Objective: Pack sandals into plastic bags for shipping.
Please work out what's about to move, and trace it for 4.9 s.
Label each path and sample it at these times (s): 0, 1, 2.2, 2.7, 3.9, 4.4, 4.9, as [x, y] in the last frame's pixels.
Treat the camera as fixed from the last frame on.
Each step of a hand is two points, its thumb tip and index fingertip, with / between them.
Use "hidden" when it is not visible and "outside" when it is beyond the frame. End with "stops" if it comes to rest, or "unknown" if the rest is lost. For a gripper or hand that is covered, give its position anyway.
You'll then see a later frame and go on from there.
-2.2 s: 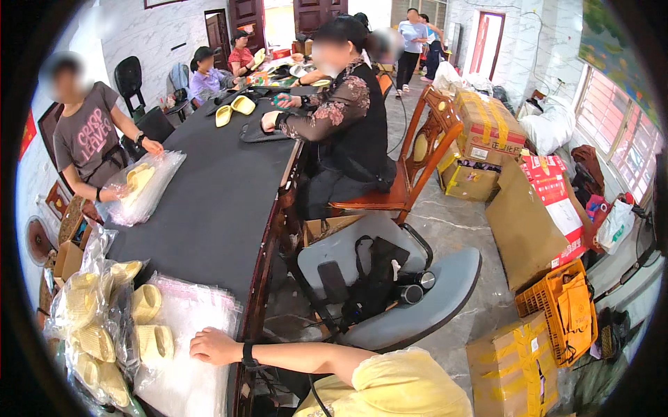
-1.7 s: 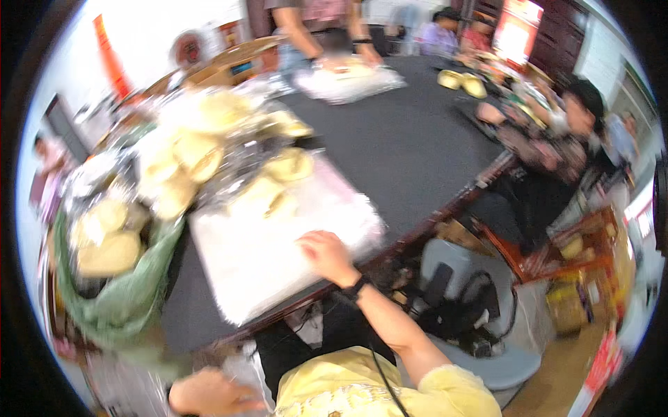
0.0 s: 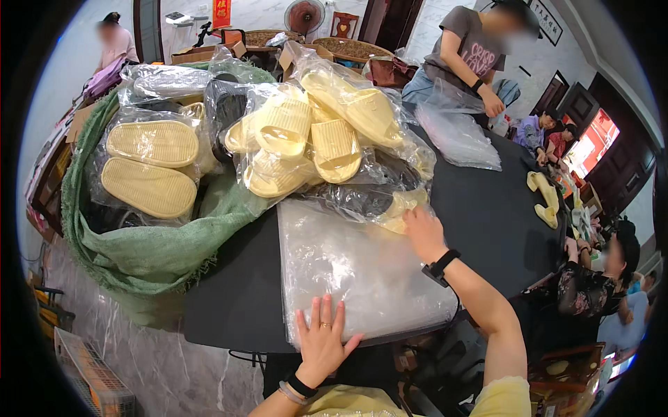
bagged pair of yellow sandals: [357, 106] [357, 106] [443, 322] [385, 281] stops
left hand: [359, 336]/[340, 306] [360, 338]/[340, 308] [357, 335]/[341, 305] [332, 342]/[318, 312] [364, 364]/[367, 360] [373, 364]/[374, 360] [360, 375]/[363, 363]
right hand: [412, 229]/[407, 216] [374, 181]/[367, 192] [388, 319]/[379, 310] [308, 344]/[293, 333] [332, 381]/[331, 367] [348, 369]/[349, 359] [359, 361]/[357, 355]

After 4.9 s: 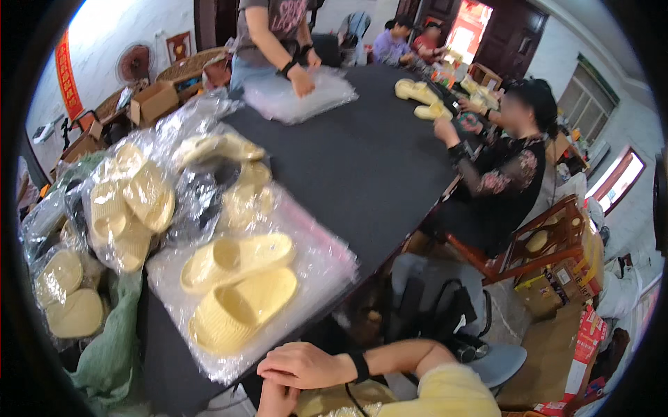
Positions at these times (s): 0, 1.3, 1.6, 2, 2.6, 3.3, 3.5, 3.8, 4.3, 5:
black strap camera with cable: hidden hidden hidden hidden hidden hidden [312, 375] [495, 275] outside [332, 154]
left hand: [299, 375]/[295, 363] [310, 376]/[306, 379] [327, 388]/[310, 387] [327, 381]/[315, 375] [308, 383]/[301, 377] [310, 385]/[303, 385] [310, 385]/[302, 384] [310, 378]/[309, 373] [285, 383]/[283, 380] [287, 323]/[297, 322]
right hand: [269, 370]/[265, 364] [305, 412]/[304, 408] [289, 377]/[293, 369] [291, 370]/[301, 370] [298, 371]/[301, 367] [328, 400]/[322, 385] [323, 391]/[315, 377] [491, 288]/[486, 265] outside [337, 164]/[335, 145]

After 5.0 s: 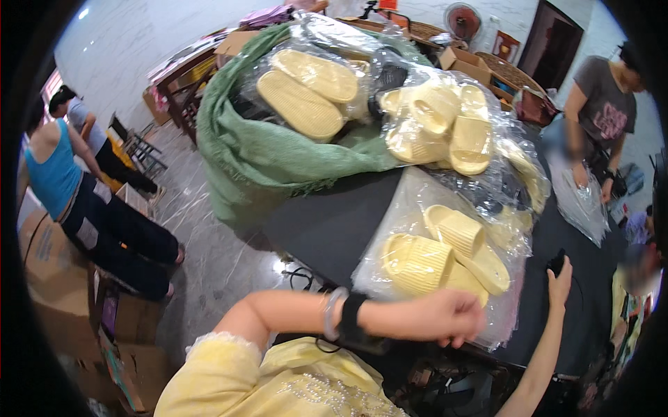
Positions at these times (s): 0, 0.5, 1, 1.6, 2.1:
black strap camera with cable: [557, 262] [561, 246] stops
left hand: [479, 324]/[477, 329] [399, 403]/[396, 399] [384, 403]/[389, 397] [397, 387]/[406, 383] [553, 270]/[547, 271]
right hand: [552, 271]/[564, 258] [398, 351]/[394, 342] [356, 376]/[357, 371] [365, 379]/[386, 370] [451, 327]/[490, 317]

